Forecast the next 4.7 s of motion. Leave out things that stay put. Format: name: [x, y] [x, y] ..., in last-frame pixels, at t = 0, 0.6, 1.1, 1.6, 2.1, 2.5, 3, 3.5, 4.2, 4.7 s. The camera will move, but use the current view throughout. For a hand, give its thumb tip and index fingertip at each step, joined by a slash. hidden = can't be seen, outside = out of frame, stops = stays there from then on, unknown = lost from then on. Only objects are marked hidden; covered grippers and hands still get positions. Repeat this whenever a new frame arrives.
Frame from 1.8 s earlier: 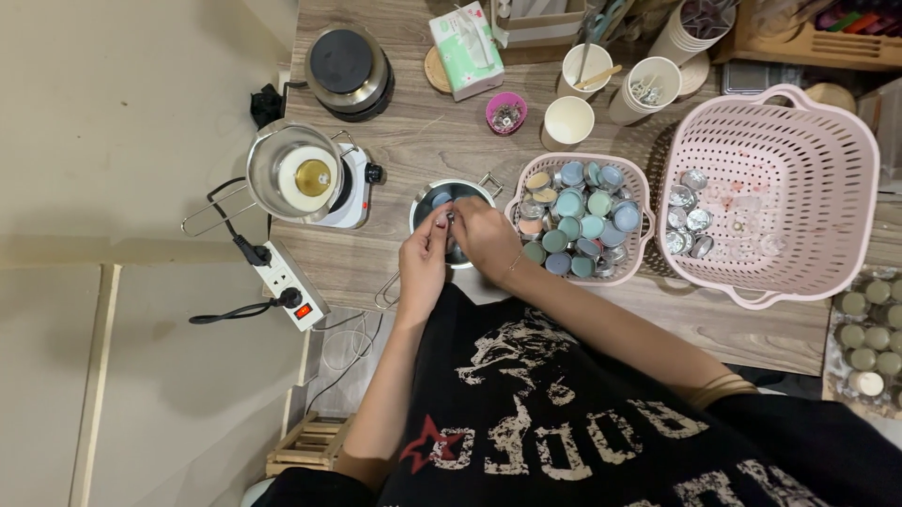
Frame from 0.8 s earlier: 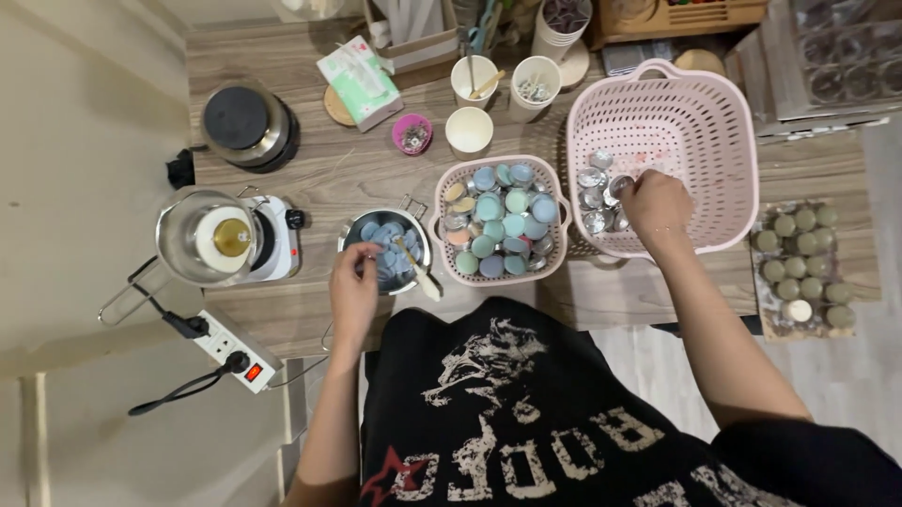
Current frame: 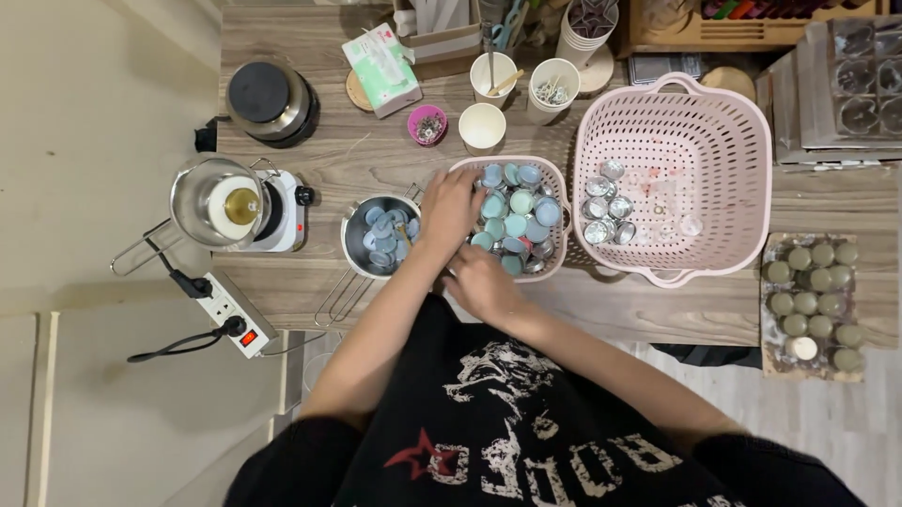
small metal spoon with gold handle: [402, 254] [394, 252] [395, 251] [397, 250] [374, 258] [366, 251] [373, 253] stops
blue tealight in aluminium cup: [492, 175] [453, 177] [422, 179] [349, 236] [350, 240] [354, 238] [358, 239] [354, 241] stops
left hand: [482, 191]/[477, 176] [480, 178]/[471, 155] [418, 184]/[424, 167] [332, 240]/[350, 225] [330, 238]/[359, 218] [336, 234]/[369, 222] [340, 240]/[362, 221] [338, 240]/[361, 224] [336, 242]/[360, 227] [339, 247]/[361, 233]
right hand: [449, 279]/[452, 263] [414, 283]/[412, 252] [415, 273]/[420, 260] [419, 240]/[416, 242] [395, 254]/[397, 252] [394, 262]/[397, 257] [394, 265]/[402, 264] [392, 262]/[398, 263] [387, 263]/[393, 261] [388, 262]/[392, 258]

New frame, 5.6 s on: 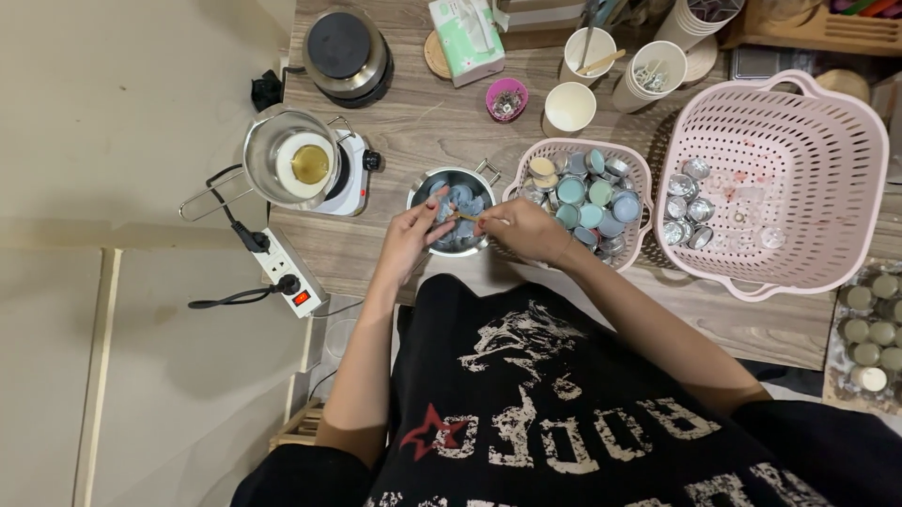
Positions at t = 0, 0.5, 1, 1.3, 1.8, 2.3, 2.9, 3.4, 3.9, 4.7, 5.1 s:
small metal spoon with gold handle: [476, 218] [487, 215] [484, 228] [466, 211] [463, 200] [477, 208] hidden hidden hidden hidden hidden
blue tealight in aluminium cup: [441, 210] [426, 206] [420, 212] [425, 210] [434, 200] [425, 194] [683, 190] hidden hidden hidden hidden
left hand: [432, 201]/[448, 197] [411, 198]/[431, 192] [395, 190]/[439, 212] [405, 193]/[440, 209] [428, 188]/[445, 189] [401, 177]/[443, 184] [685, 200]/[686, 198] [569, 166]/[564, 143] [571, 172]/[562, 127] [580, 165]/[555, 135] [571, 159]/[552, 126]
right hand: [482, 224]/[478, 234] [496, 222]/[488, 230] [506, 244]/[487, 213] [503, 231]/[486, 212] [487, 213]/[465, 197] [503, 225]/[488, 206] [484, 255]/[487, 215] [482, 239]/[480, 229] stops

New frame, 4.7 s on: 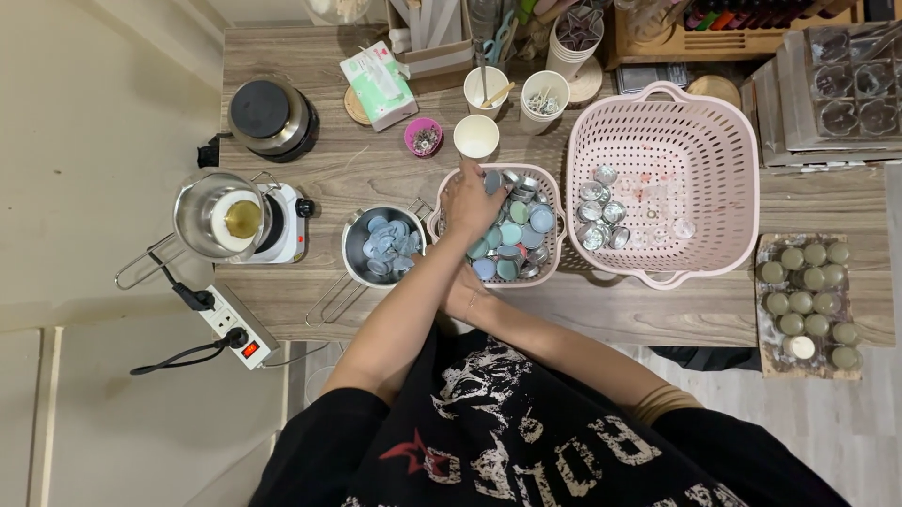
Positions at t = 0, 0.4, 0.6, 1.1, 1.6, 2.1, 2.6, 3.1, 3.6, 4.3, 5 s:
blue tealight in aluminium cup: [490, 182] [478, 176] [378, 212] [356, 249] [363, 247] [362, 254] [365, 255] [373, 254] [372, 254] [374, 254] [382, 253]
left hand: [503, 192]/[475, 168] [488, 189]/[465, 161] [397, 213]/[390, 196] [333, 251]/[351, 235] [343, 246]/[370, 238] [343, 250]/[367, 238] [347, 252]/[367, 241] [364, 250]/[371, 242] [361, 251]/[376, 240] [361, 249]/[375, 239] [365, 247]/[385, 244]
right hand: [422, 278]/[415, 258] [420, 279]/[416, 263] [424, 266]/[416, 255] [400, 269]/[399, 265] [396, 268]/[399, 268] [393, 273]/[398, 273] [392, 270]/[396, 268] [397, 271]/[399, 270] [402, 269]/[404, 270] [401, 268]/[405, 273] [419, 263]/[416, 271]

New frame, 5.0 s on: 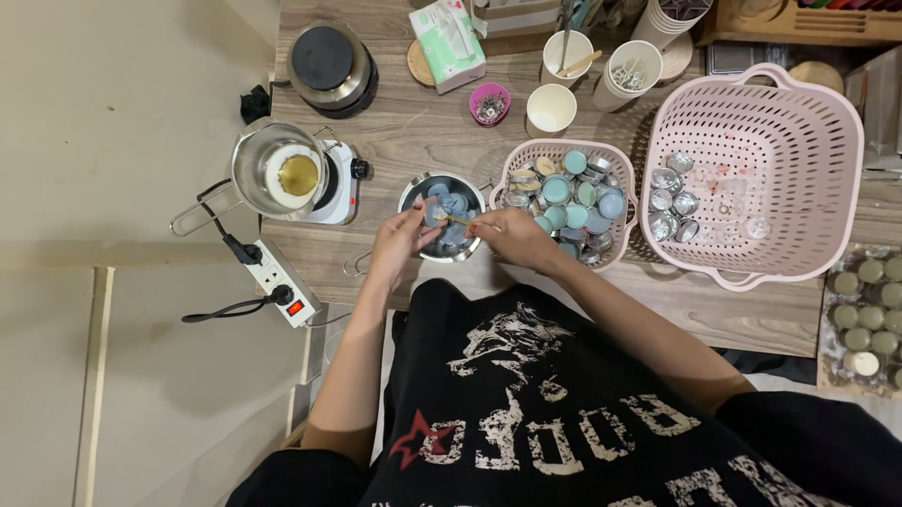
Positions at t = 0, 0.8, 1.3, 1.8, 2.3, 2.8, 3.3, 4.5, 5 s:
small metal spoon with gold handle: [462, 221] [476, 236] [508, 230] [543, 224] [582, 218] [667, 211] [593, 219] [448, 222] [452, 220]
blue tealight in aluminium cup: [434, 214] [436, 203] [694, 192] hidden hidden hidden hidden hidden hidden
blue tealight in aluminium cup: [610, 203] [610, 203] [610, 203] [610, 203] [610, 203] [617, 200] [478, 214] [419, 210] [427, 211]
left hand: [419, 205]/[437, 205] [419, 192]/[443, 184] [698, 173]/[691, 185] [459, 172]/[454, 155] [516, 226]/[513, 205] [611, 220]/[625, 177] [503, 215]/[484, 200] [400, 209]/[418, 193] [407, 208]/[425, 191]
right hand: [475, 227]/[468, 235] [484, 242]/[483, 232] [468, 258]/[472, 227] [466, 236]/[461, 222] [577, 217]/[568, 209] [682, 231]/[681, 222] [602, 229]/[599, 221] [463, 233]/[463, 229] [467, 230]/[467, 228]

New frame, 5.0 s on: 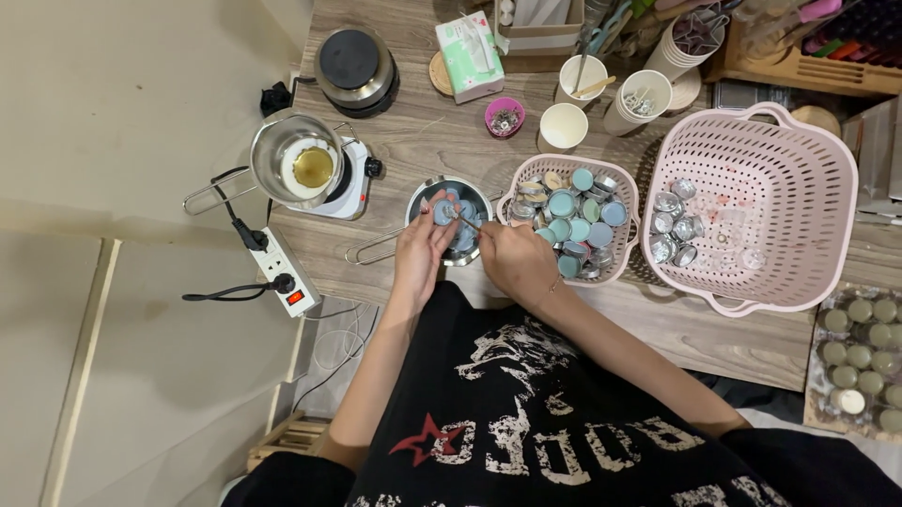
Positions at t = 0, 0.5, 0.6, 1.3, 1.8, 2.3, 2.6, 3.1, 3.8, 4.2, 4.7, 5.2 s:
small metal spoon with gold handle: [469, 223] [469, 226] [467, 226] [463, 229] [470, 223] [481, 223] [494, 217] hidden hidden [486, 225] [507, 206] [500, 214]
blue tealight in aluminium cup: [444, 213] [447, 216] [446, 216] [443, 219] [446, 213] [445, 212] [432, 210] [510, 205] hidden hidden hidden hidden
left hand: [426, 207]/[444, 194] [434, 209]/[451, 201] [433, 208]/[451, 201] [432, 212]/[449, 204] [435, 206]/[447, 196] [433, 203]/[450, 201] [417, 201]/[438, 198] [489, 191]/[504, 194] [474, 175]/[472, 162] [444, 203]/[454, 199] [482, 205]/[474, 175] [556, 243]/[581, 240]
right hand: [484, 233]/[483, 232] [480, 236]/[481, 246] [479, 238]/[479, 246] [476, 237]/[475, 245] [481, 231]/[477, 235] [486, 229]/[481, 233] [500, 223]/[495, 228] [494, 256]/[496, 250] [494, 241]/[489, 230] [491, 231]/[478, 229] [518, 214]/[509, 202] [486, 243]/[483, 220]

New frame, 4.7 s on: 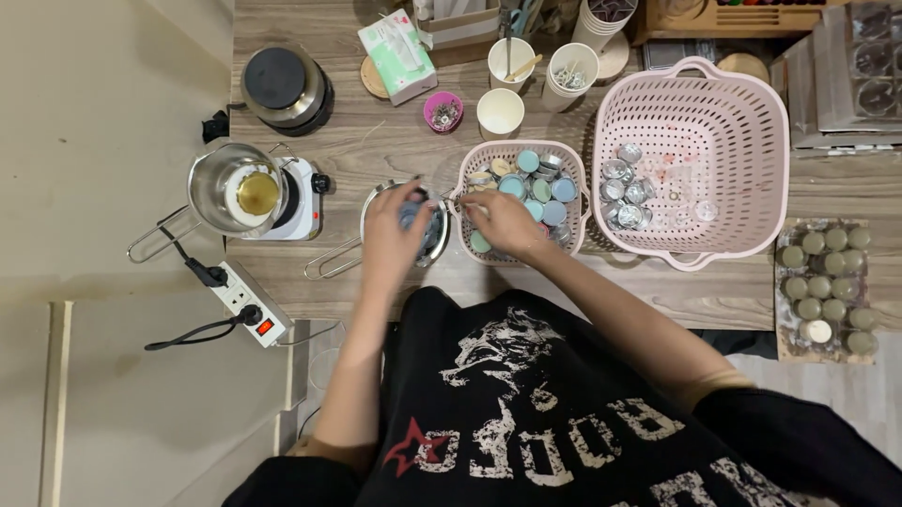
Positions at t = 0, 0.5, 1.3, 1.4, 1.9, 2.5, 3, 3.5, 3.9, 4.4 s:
small metal spoon with gold handle: [459, 204] [453, 213] [443, 228] [442, 226] [418, 234] [414, 242] [416, 238] [415, 246] stops
left hand: [429, 210]/[416, 181] [516, 233]/[540, 225] [392, 217]/[400, 203] [376, 214]/[392, 206] [364, 222]/[390, 207] [370, 223]/[399, 207] [376, 218]/[403, 206] [381, 227]/[405, 217] stops
right hand: [471, 211]/[461, 200] [447, 244]/[441, 221] [457, 236]/[453, 224] [454, 233]/[453, 227] [430, 246]/[432, 241] [429, 254]/[431, 251] [430, 248]/[432, 250] [425, 254]/[429, 262] stops

